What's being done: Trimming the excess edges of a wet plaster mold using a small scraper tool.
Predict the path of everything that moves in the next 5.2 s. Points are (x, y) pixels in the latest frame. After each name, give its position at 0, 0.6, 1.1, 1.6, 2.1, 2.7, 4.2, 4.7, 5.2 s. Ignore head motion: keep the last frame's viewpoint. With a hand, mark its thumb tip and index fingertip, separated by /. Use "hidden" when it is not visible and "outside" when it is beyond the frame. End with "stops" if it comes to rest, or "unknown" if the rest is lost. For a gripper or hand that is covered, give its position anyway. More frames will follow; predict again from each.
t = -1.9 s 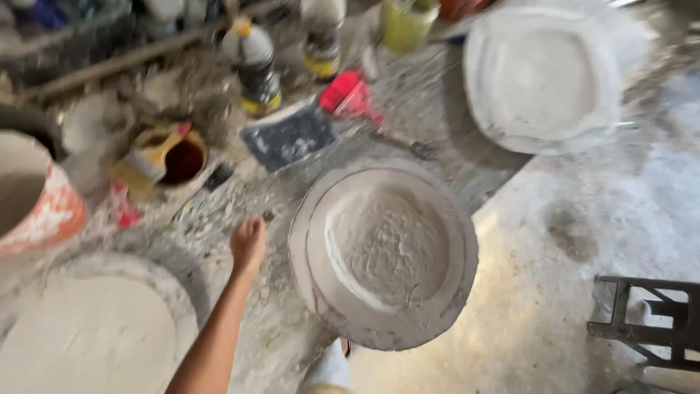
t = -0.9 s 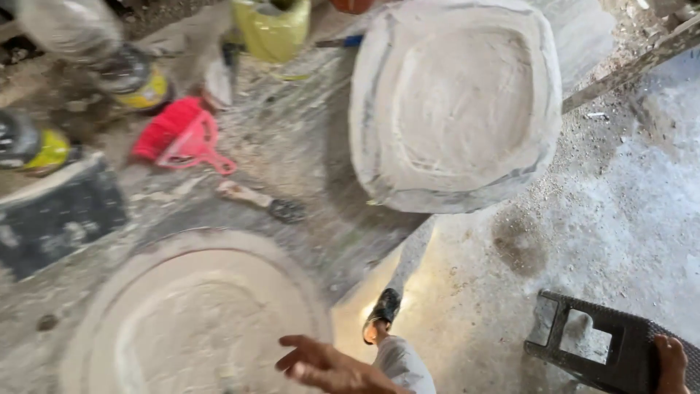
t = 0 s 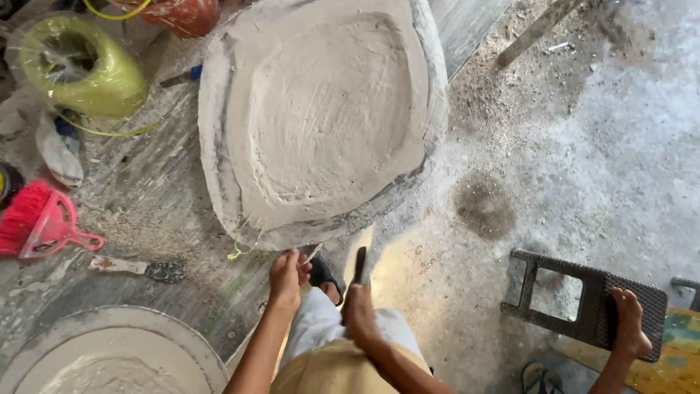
rounded square plaster mold: (323, 115) (313, 122) (310, 119) (316, 118) (331, 110) (334, 113) (341, 118) (329, 104) (344, 71)
small black-handled scraper: (360, 269) (369, 255) (360, 252) (436, 208) (445, 120) (444, 134) (471, 140) (438, 182) (430, 170)
left hand: (297, 251)/(299, 251) (297, 248)/(308, 255) (303, 245)/(314, 250) (346, 247)/(353, 254) (423, 187)/(415, 145) (424, 184)/(416, 144) (418, 179)/(420, 149) (397, 188)/(400, 163) (394, 143)/(378, 119)
right hand: (357, 281)/(351, 287) (353, 258)/(351, 264) (357, 245)/(359, 250) (422, 209)/(439, 194) (446, 115)/(441, 116) (441, 106)/(437, 106) (462, 159)/(464, 146) (449, 154)/(446, 151) (449, 128)/(449, 120)

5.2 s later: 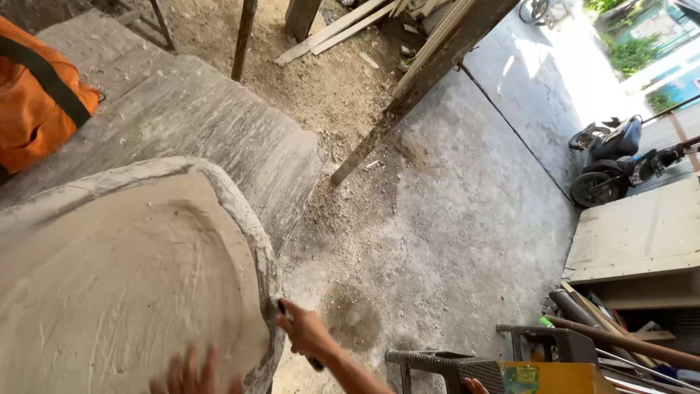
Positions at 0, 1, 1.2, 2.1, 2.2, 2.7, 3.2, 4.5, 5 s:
rounded square plaster mold: (126, 290) (116, 337) (119, 346) (115, 344) (117, 347) (116, 345) (115, 346) (154, 328) (152, 335)
small black-handled scraper: (291, 320) (268, 223) (289, 275) (305, 279) (304, 254) (298, 237) (285, 211) (306, 217) (291, 196)
left hand: (219, 353)/(191, 329) (207, 300)/(177, 283) (209, 301)/(180, 284) (212, 302)/(185, 284) (213, 302)/(185, 283) (213, 303)/(186, 283) (215, 311)/(191, 287) (238, 300)/(210, 273) (243, 295)/(213, 272)
right hand: (281, 312)/(283, 294) (263, 230)/(264, 230) (276, 257)/(274, 250) (290, 263)/(291, 253) (293, 246)/(292, 237) (301, 282)/(308, 269) (304, 235)/(292, 220) (294, 209)/(287, 201) (290, 203)/(285, 196)

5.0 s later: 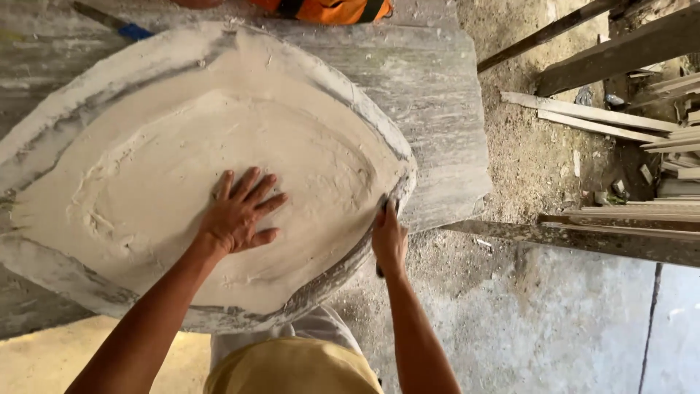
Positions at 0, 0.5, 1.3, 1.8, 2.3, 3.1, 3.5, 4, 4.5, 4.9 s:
rounded square plaster mold: (208, 181) (210, 183) (217, 177) (221, 178) (222, 177) (226, 168) (211, 177) (223, 173) (247, 171) (240, 180)
small black-handled scraper: (387, 214) (402, 213) (408, 221) (389, 247) (407, 231) (414, 212) (419, 231) (325, 294) (348, 276) (360, 262)
left hand: (280, 233)/(286, 194) (285, 232)/(289, 191) (279, 234)/(289, 196) (275, 235)/(295, 201) (277, 238)/(295, 205) (292, 199)/(265, 167) (286, 200)/(255, 170) (292, 206)/(261, 179) (302, 201)/(273, 176) (296, 203)/(268, 179)
right hand: (381, 219)/(383, 208) (401, 197)/(402, 188) (406, 209)/(404, 196) (384, 244)/(389, 229) (404, 235)/(405, 222) (404, 268)/(403, 246) (411, 234)/(413, 222) (350, 295)/(339, 277) (390, 255)/(379, 243) (393, 243)/(380, 228)

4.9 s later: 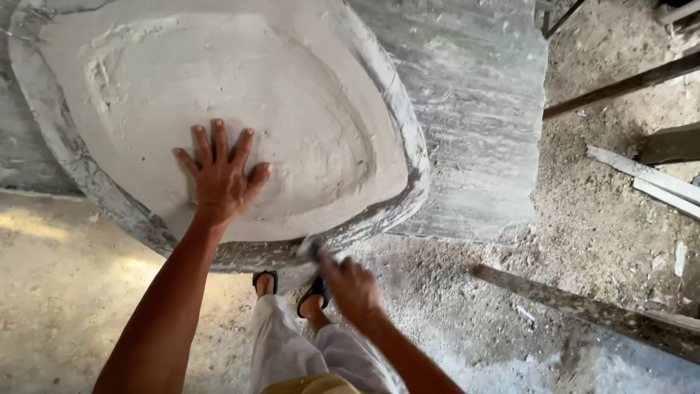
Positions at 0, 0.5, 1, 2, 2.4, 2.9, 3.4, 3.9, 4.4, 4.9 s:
rounded square plaster mold: (219, 120) (213, 127) (218, 123) (239, 136) (233, 137) (231, 134) (230, 147) (231, 146) (231, 151) (228, 152)
small black-handled scraper: (316, 255) (324, 260) (426, 222) (380, 267) (377, 261) (359, 301) (374, 257) (372, 277) (373, 271) (388, 232)
left hand: (268, 165)/(250, 132) (263, 166)/(245, 132) (258, 177)/(245, 140) (355, 203)/(343, 167) (353, 202)/(340, 166) (354, 200)/(339, 159) (354, 208)/(341, 170) (351, 205)/(338, 168) (349, 208)/(335, 172) (351, 211)/(336, 172)
right hand: (360, 249)/(350, 226) (352, 270)/(338, 248) (426, 242)/(429, 221) (368, 284)/(375, 265) (360, 285)/(368, 265) (356, 300)/(364, 280) (364, 276)/(371, 255) (368, 275)/(374, 254) (370, 261)/(374, 239) (383, 231)/(388, 215)

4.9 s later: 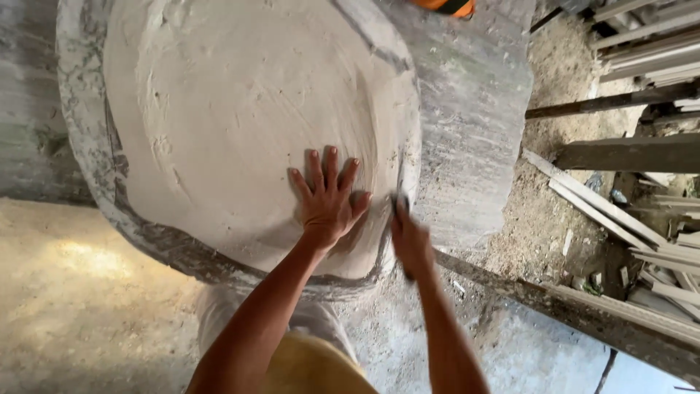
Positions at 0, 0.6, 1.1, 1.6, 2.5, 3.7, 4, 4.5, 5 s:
rounded square plaster mold: (241, 134) (229, 139) (232, 133) (238, 134) (239, 134) (266, 132) (267, 135) (263, 135) (258, 137)
small black-handled scraper: (400, 212) (406, 222) (412, 223) (392, 278) (389, 274) (416, 214) (416, 158) (413, 182) (408, 216)
left hand: (370, 194)/(355, 155) (369, 192)/(353, 155) (371, 184)/(349, 146) (372, 189)/(353, 149) (368, 207)/(352, 166) (369, 217)/(362, 175) (368, 223)/(362, 179) (367, 220)/(360, 175) (362, 181)/(344, 140)
right hand: (397, 211)/(399, 195) (400, 230)/(402, 209) (383, 299)/(391, 280) (395, 259)/(402, 243) (387, 271)/(395, 252) (409, 212)/(412, 193) (408, 182)/(410, 163) (405, 189)/(409, 168) (403, 207)/(405, 186)

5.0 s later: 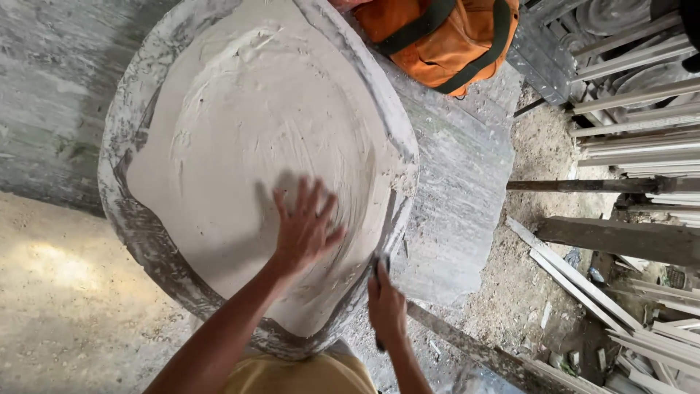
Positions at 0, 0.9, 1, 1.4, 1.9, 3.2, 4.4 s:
rounded square plaster mold: (260, 170) (251, 157) (251, 168) (252, 172) (248, 171) (246, 165) (258, 154)
small black-handled scraper: (382, 270) (384, 212) (394, 189) (393, 178) (381, 203) (378, 253) (399, 225)
left hand: (346, 229)/(337, 189) (334, 194)/(318, 154) (334, 195)/(317, 155) (334, 199)/(316, 157) (332, 195)/(315, 154) (330, 195)/(316, 153) (335, 194)/(322, 151)
right hand: (379, 261)/(384, 241) (383, 205)/(390, 191) (386, 193)/(393, 179) (384, 187)/(389, 176) (380, 197)/(386, 186) (378, 237)/(384, 221) (394, 226)/(398, 212)

